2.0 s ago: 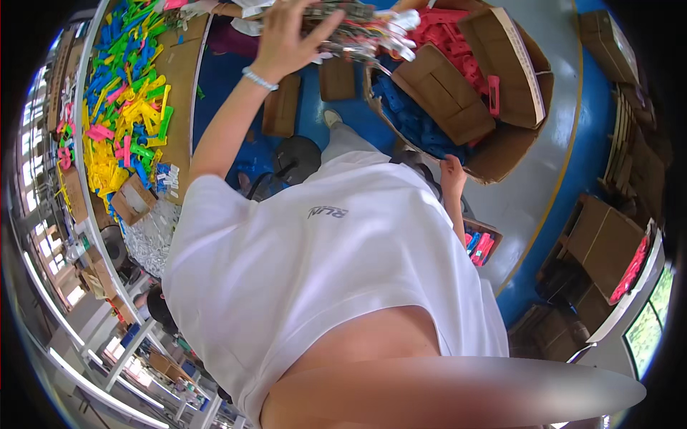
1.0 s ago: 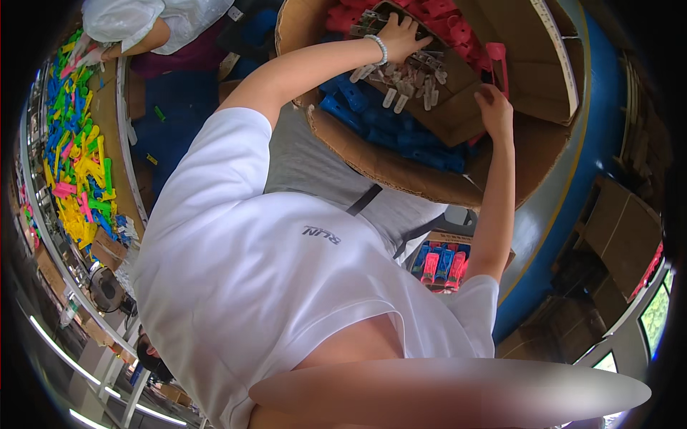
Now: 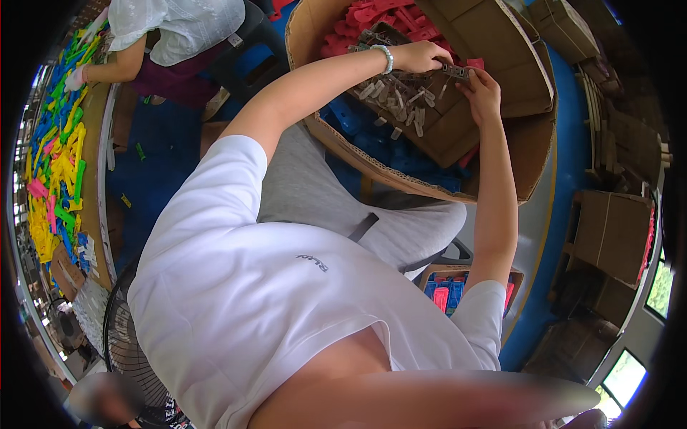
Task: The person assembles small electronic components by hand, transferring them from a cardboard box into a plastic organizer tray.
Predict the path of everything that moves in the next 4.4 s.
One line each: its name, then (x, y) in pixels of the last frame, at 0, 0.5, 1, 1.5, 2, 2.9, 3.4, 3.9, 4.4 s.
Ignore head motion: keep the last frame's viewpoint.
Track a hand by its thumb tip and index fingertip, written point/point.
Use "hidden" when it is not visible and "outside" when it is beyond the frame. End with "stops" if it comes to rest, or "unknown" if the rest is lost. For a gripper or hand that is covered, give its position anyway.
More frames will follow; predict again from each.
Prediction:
small green circuit board with wires: (457, 72) (466, 76) (472, 89) (471, 90) (469, 92) (471, 88) (464, 94) (472, 88) (477, 83)
left hand: (440, 67)/(450, 66) (457, 72)/(465, 70) (462, 87)/(464, 82) (463, 85)/(469, 84) (460, 95)/(460, 91) (463, 81)/(469, 86) (465, 87)/(468, 88) (464, 78)/(470, 82) (465, 71)/(475, 76)
right hand: (470, 71)/(464, 68) (481, 81)/(475, 75) (483, 90)/(478, 85) (484, 90)/(478, 84) (482, 89)/(475, 85) (483, 90)/(476, 83) (481, 89)/(475, 86) (488, 90)/(480, 85) (494, 86)/(487, 81)

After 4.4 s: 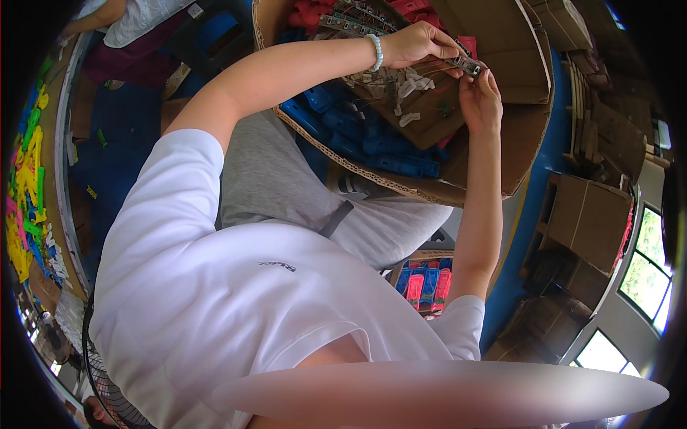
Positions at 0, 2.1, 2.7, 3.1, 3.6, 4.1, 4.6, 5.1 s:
small green circuit board with wires: (469, 65) (502, 80) (483, 67) (474, 62) (473, 59) (466, 63) (441, 46) (460, 46)
blue plastic shell: hidden (443, 132) (464, 48) (453, 44) (441, 45) (438, 35) (452, 31) (475, 34)
left hand: (458, 51)/(468, 57) (447, 138)/(447, 133) (476, 70)/(477, 45) (464, 58)/(466, 36) (467, 50)/(467, 35) (455, 6)/(459, 21) (464, 11)/(467, 11) (466, 33)/(484, 23)
right hand: (487, 70)/(480, 63) (513, 84)/(513, 75) (493, 67)/(491, 55) (491, 64)/(487, 54) (485, 67)/(485, 51) (471, 63)/(470, 54) (454, 50)/(454, 44) (472, 51)/(474, 47)

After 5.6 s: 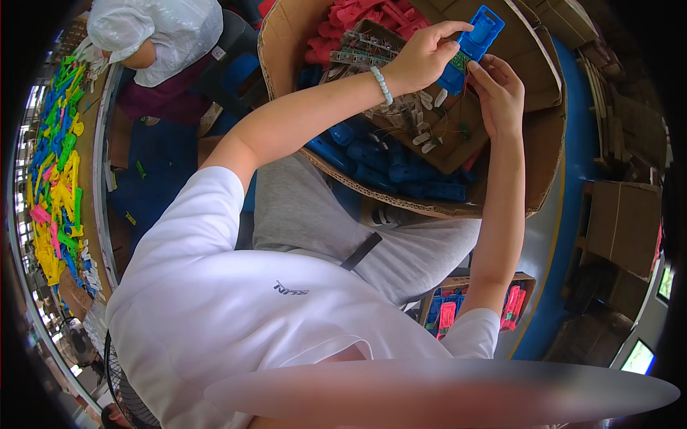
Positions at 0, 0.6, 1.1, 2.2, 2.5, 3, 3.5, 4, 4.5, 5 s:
small green circuit board with wires: (459, 61) (457, 41) (452, 68) (455, 78) (452, 174) (411, 266) hidden hidden hidden hidden
blue plastic shell: (470, 49) (459, 26) (458, 60) (458, 58) (468, 114) (433, 223) (417, 273) (432, 269) (497, 289) hidden
left hand: (459, 46)/(473, 32) (452, 25)/(461, 0) (459, 43)/(467, 41) (483, 58)/(494, 71) (497, 154)/(514, 165) (433, 245)/(445, 213) (411, 285)/(425, 268) (423, 280)/(436, 268) (416, 256)/(426, 253) (401, 240)/(424, 226)
right hand: (476, 60)/(479, 54) (468, 96)/(461, 88) (513, 65)/(514, 56) (532, 65)/(528, 38) (543, 131)/(559, 121) (455, 261)/(463, 239) (424, 280)/(431, 270) (406, 286)/(426, 278) (485, 306)/(494, 311) (527, 217)/(531, 207)

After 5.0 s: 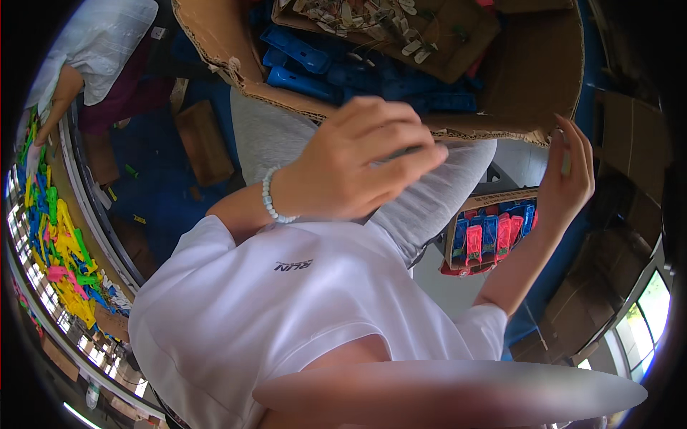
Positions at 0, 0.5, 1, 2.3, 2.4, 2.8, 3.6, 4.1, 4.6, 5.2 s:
blue plastic shell: hidden (450, 100) outside outside outside outside outside outside outside hidden
left hand: (410, 181)/(436, 161) (396, 141)/(404, 109) outside outside unknown
right hand: (556, 134)/(560, 122) (479, 105)/(474, 95) outside outside outside outside outside outside outside outside

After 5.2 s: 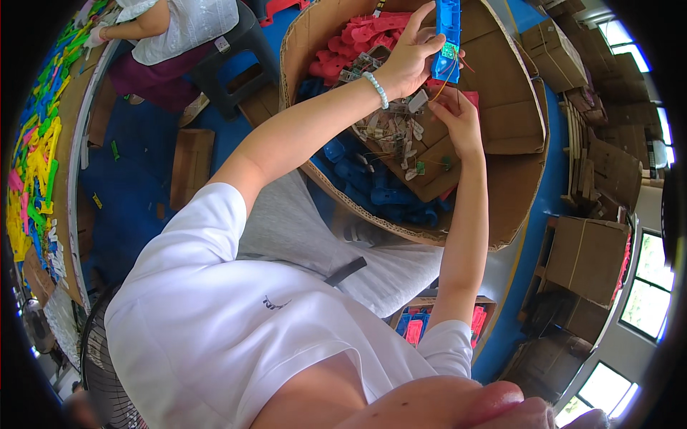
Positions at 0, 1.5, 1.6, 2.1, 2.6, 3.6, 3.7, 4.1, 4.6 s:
blue plastic shell: (448, 34) (463, 100) (462, 94) (470, 93) (479, 99) (447, 324) (452, 313) (442, 317) hidden
small green circuit board with wires: (450, 50) (453, 107) (451, 101) (452, 104) (457, 112) hidden hidden hidden hidden
left hand: (447, 38)/(448, 12) (469, 84)/(479, 99) (466, 77)/(477, 96) (471, 84)/(471, 90) (468, 97)/(466, 85) (474, 142)/(488, 123) (472, 137)/(485, 120) (462, 147)/(478, 137) (403, 197)/(408, 193)
right hand: (428, 103)/(428, 90) (500, 89)/(508, 75) (499, 90)/(506, 76) (482, 95)/(482, 84) (489, 91)/(492, 85) (451, 327)/(457, 331) (449, 314)/(458, 318) (444, 302)/(449, 305) (444, 305)/(447, 303)

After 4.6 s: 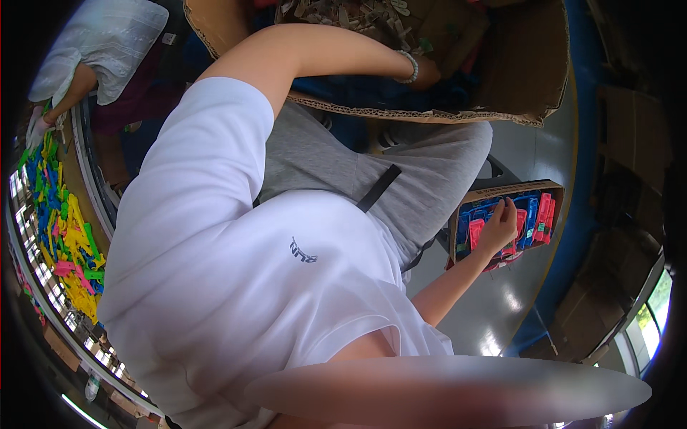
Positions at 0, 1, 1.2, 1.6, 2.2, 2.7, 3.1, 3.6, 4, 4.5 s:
small green circuit board with wires: hidden hidden (444, 7) outside outside outside outside outside outside outside
left hand: (421, 84)/(426, 78) outside outside outside outside outside outside outside unknown
right hand: (504, 201)/(507, 198) (464, 29)/(474, 24) (435, 5)/(436, 1) outside outside outside outside outside outside outside

